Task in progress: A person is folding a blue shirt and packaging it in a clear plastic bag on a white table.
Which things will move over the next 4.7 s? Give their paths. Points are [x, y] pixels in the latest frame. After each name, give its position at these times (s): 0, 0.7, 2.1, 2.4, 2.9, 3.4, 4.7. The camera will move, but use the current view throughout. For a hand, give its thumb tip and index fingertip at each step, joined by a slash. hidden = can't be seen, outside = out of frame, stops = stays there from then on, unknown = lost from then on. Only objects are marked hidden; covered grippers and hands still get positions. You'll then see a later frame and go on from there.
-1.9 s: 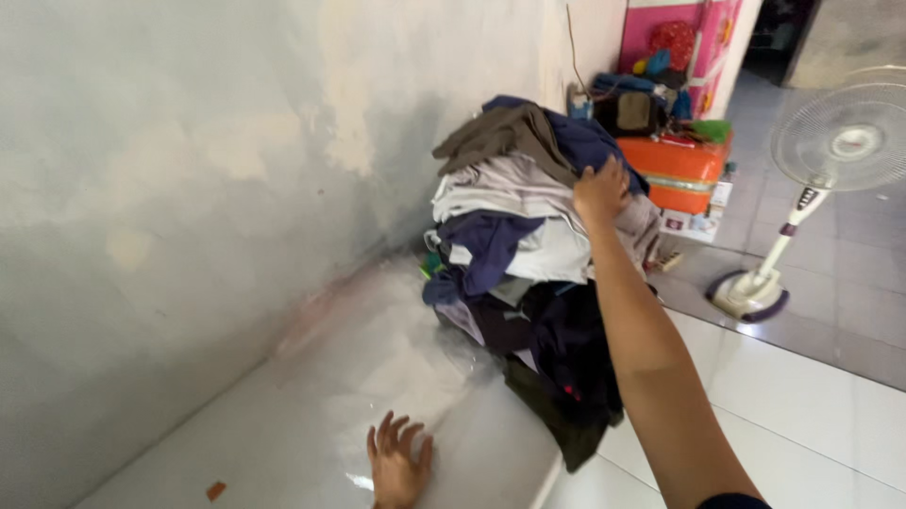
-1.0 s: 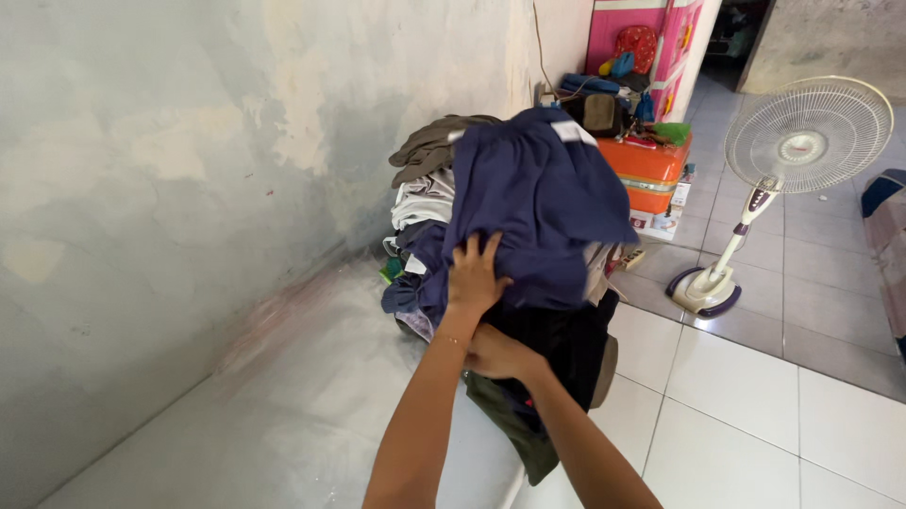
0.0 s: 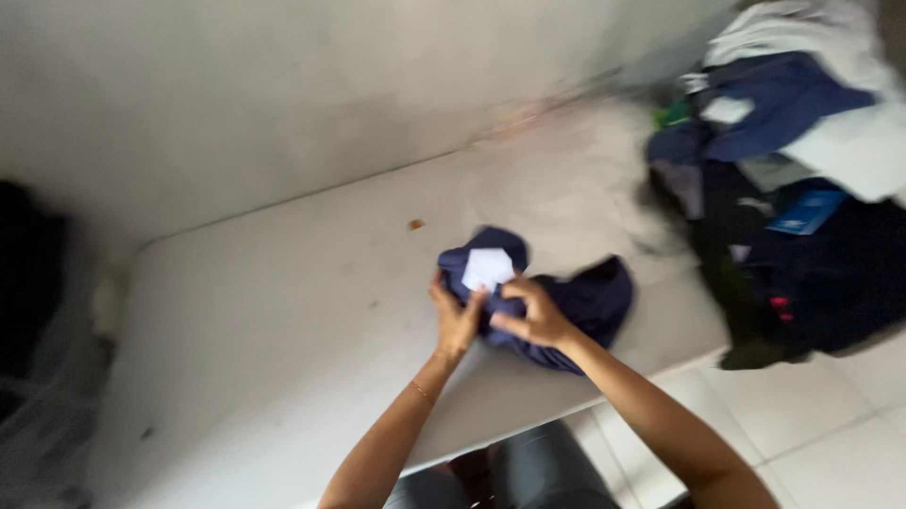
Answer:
navy blue garment: [535, 304] [436, 353] [433, 331] [456, 325] [438, 352] [439, 340] [448, 376]
left hand: [483, 287]/[440, 269] [335, 346]/[353, 348] [311, 323]/[296, 314] [364, 341]/[355, 334] [295, 317]/[328, 334] [272, 375]/[289, 341] [368, 339]/[357, 351]
right hand: [494, 319]/[503, 304] [513, 293]/[523, 276] [536, 254]/[532, 240] [496, 270]/[529, 258] [466, 291]/[461, 294] [511, 246]/[523, 251] [489, 285]/[490, 284]

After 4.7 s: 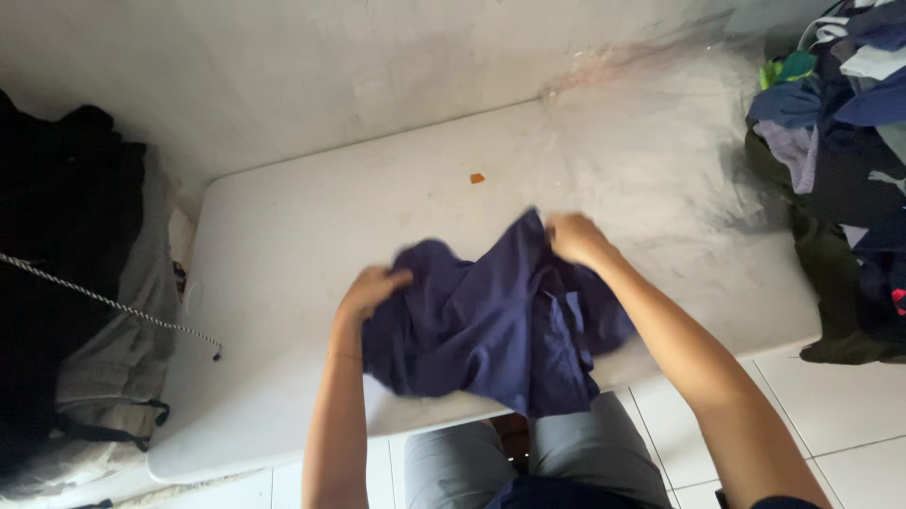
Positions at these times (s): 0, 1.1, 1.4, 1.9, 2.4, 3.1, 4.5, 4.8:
navy blue garment: [493, 322] [474, 296] [469, 284] [476, 277] [477, 268] [483, 282] [491, 277] [485, 275]
left hand: [415, 275]/[402, 285] [392, 246]/[391, 248] [311, 253]/[342, 242] [393, 255]/[390, 263] [349, 281]/[367, 276] [358, 328]/[363, 340] [339, 237]/[350, 223] [345, 230]/[354, 228]
right hand: [548, 234]/[547, 233] [526, 252]/[539, 250] [595, 171]/[597, 172] [548, 215]/[560, 194] [587, 179]/[614, 179] [615, 296]/[615, 287] [600, 176]/[602, 170] [586, 174]/[592, 158]

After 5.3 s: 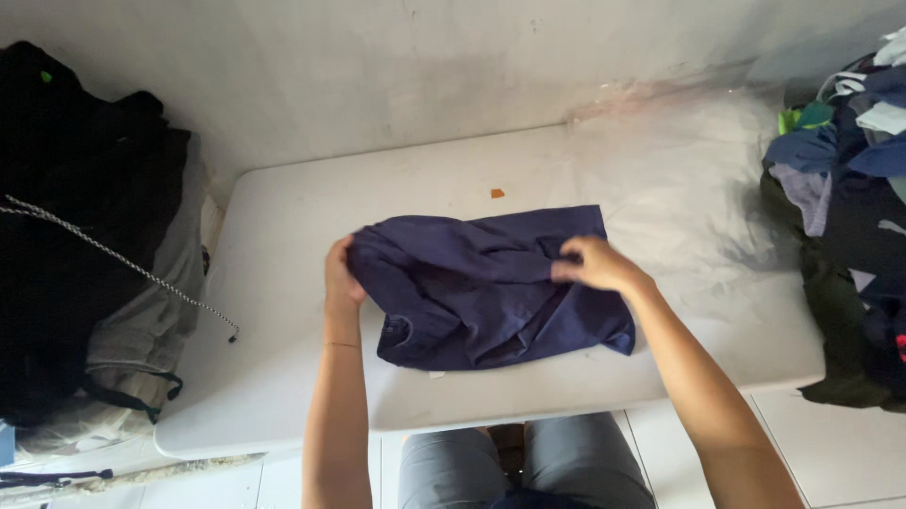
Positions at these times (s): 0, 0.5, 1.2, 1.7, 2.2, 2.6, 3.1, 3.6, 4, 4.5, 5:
left hand: [353, 233]/[363, 231] [421, 331]/[397, 338] [387, 246]/[376, 260] [355, 225]/[370, 222] [375, 234]/[369, 228] [373, 233]/[380, 226] [393, 242]/[396, 244] [393, 243]/[396, 244] [393, 247]/[395, 248] stops
right hand: [553, 270]/[564, 252] [612, 328]/[624, 329] [564, 228]/[595, 230] [583, 210]/[600, 195] [556, 215]/[559, 212] [581, 198]/[587, 199] [584, 214]/[591, 217] stops

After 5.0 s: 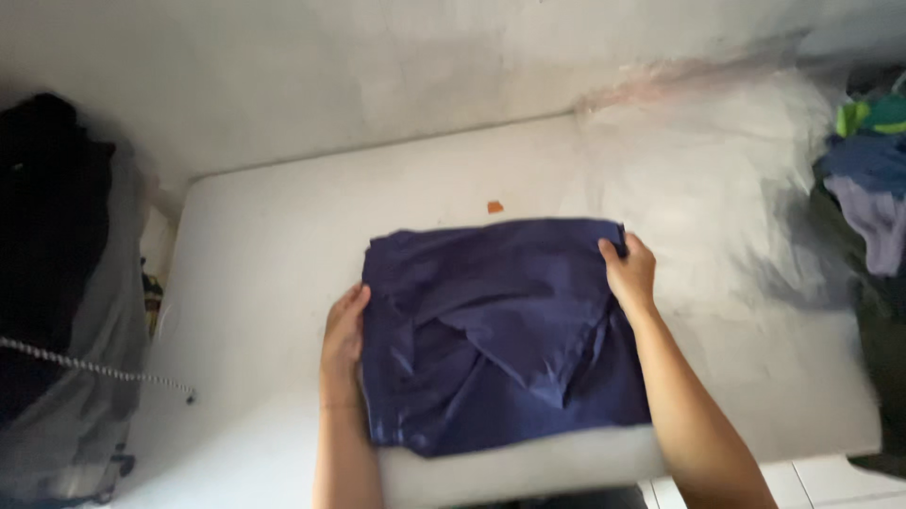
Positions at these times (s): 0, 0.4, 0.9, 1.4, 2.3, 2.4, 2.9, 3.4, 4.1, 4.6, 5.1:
navy blue garment: [498, 334] [501, 336] [502, 329] [512, 334] [518, 357] [519, 358] [513, 351] [518, 337] [505, 322] [514, 344] [515, 334]
left hand: [369, 285]/[372, 280] [373, 286]/[375, 282] [372, 280]/[378, 279] [390, 324]/[386, 336] [399, 416]/[395, 403] [393, 434]/[386, 417] [413, 265]/[393, 262] [394, 255]/[385, 256] [372, 259]/[366, 257] [406, 448]/[409, 401] [375, 419]/[382, 420]
right hand: [603, 239]/[612, 242] [604, 242]/[613, 247] [618, 222]/[628, 228] [584, 327]/[619, 328] [677, 428]/[669, 398] [681, 428]/[672, 394] [586, 259]/[606, 247] [598, 248]/[611, 237] [565, 262]/[578, 235] [599, 431]/[601, 401] [662, 419]/[650, 418]

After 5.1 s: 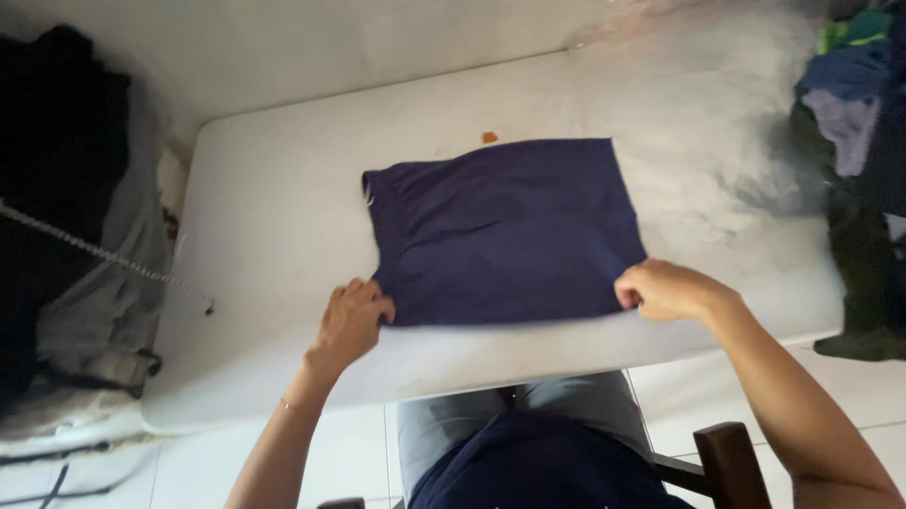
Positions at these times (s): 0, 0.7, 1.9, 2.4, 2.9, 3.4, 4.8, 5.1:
left hand: [377, 322]/[384, 322] [620, 270]/[616, 264] [537, 242]/[518, 218] [519, 228]/[500, 214] [638, 277]/[635, 251] [408, 197]/[384, 192] [380, 308]/[358, 251] [469, 304]/[474, 279]
right hand: [640, 307]/[629, 308] [658, 246]/[660, 236] [539, 163]/[547, 158] [479, 154]/[491, 149] [557, 188]/[559, 174] [534, 191]/[547, 165] [560, 328]/[558, 324] [537, 249]/[536, 251]

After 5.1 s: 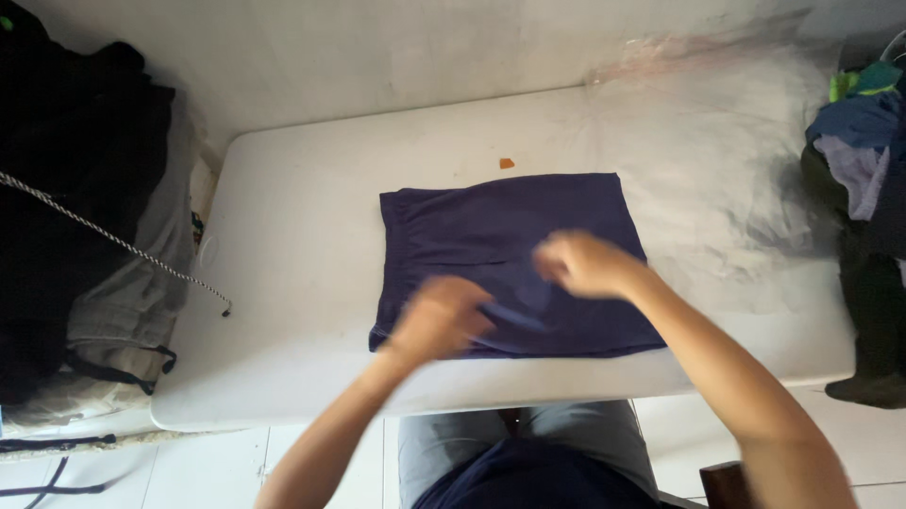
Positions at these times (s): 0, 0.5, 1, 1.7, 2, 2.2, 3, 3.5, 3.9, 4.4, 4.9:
navy blue garment: [512, 269] [508, 271] [512, 268] [509, 256] [498, 240] [496, 184] [491, 253] stops
left hand: [481, 323]/[488, 299] [474, 347]/[497, 333] [467, 280]/[468, 276] [483, 181]/[473, 181] [392, 149]/[379, 138] [373, 111]/[357, 100] [410, 303]/[388, 287] [420, 230]/[393, 223] [412, 218]/[395, 204] [412, 207]/[395, 208] [484, 234]/[469, 205]
right hand: [550, 273]/[549, 276] [488, 210]/[490, 190] [496, 305]/[503, 285] [554, 307]/[537, 291] [612, 217]/[611, 205] [637, 114]/[616, 116] [588, 291]/[595, 276] [563, 219]/[581, 209] [573, 180]/[581, 187] [563, 186]/[579, 173] [524, 204]/[530, 185]

